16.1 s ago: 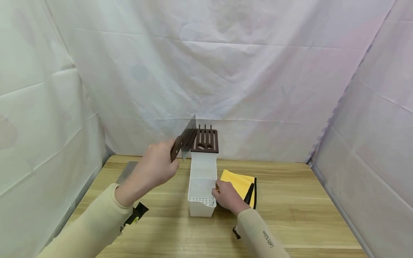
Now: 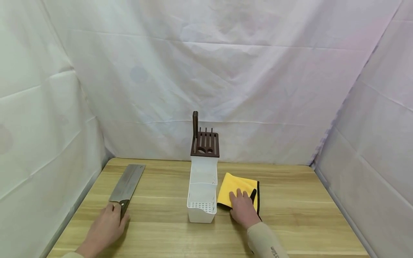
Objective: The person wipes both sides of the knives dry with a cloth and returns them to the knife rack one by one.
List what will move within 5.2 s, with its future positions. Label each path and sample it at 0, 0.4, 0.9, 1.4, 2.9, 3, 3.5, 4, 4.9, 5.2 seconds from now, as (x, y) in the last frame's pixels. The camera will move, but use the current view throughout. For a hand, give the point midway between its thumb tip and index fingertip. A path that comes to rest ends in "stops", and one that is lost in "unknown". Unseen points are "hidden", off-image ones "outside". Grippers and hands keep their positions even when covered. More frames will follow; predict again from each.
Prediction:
cleaver with dark riveted handle: (126, 188) (125, 188) (125, 188) (125, 187) (164, 165) (168, 165) (189, 162) (197, 161) (201, 160) (200, 159)
yellow cloth with black trim: (239, 191) (239, 190) (240, 188) (241, 186) (239, 181) (239, 179) (240, 171) (242, 158) (227, 150) (223, 153)
left hand: (121, 215) (120, 217) (118, 216) (117, 212) (157, 197) (161, 197) (178, 199) (188, 196) (195, 192) (196, 190)
right hand: (232, 203) (234, 198) (236, 198) (242, 196) (245, 184) (245, 181) (246, 172) (248, 157) (224, 158) (218, 162)

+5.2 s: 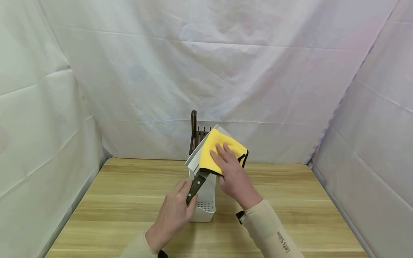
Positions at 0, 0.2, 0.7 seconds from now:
yellow cloth with black trim: (222, 152) (221, 152) (224, 142)
right hand: (217, 161) (216, 161) (221, 151)

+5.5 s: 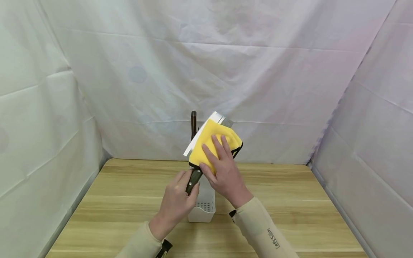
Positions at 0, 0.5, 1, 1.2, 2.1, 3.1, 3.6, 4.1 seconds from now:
cleaver with dark riveted handle: (196, 171) (196, 172) (201, 159) (204, 157) (197, 172) (191, 173) (193, 171) (199, 165)
yellow cloth with black trim: (215, 145) (214, 146) (224, 135) (225, 134) (210, 139) (208, 146) (211, 144) (216, 138)
right hand: (201, 156) (201, 157) (213, 143) (218, 139) (202, 149) (198, 157) (201, 153) (208, 146)

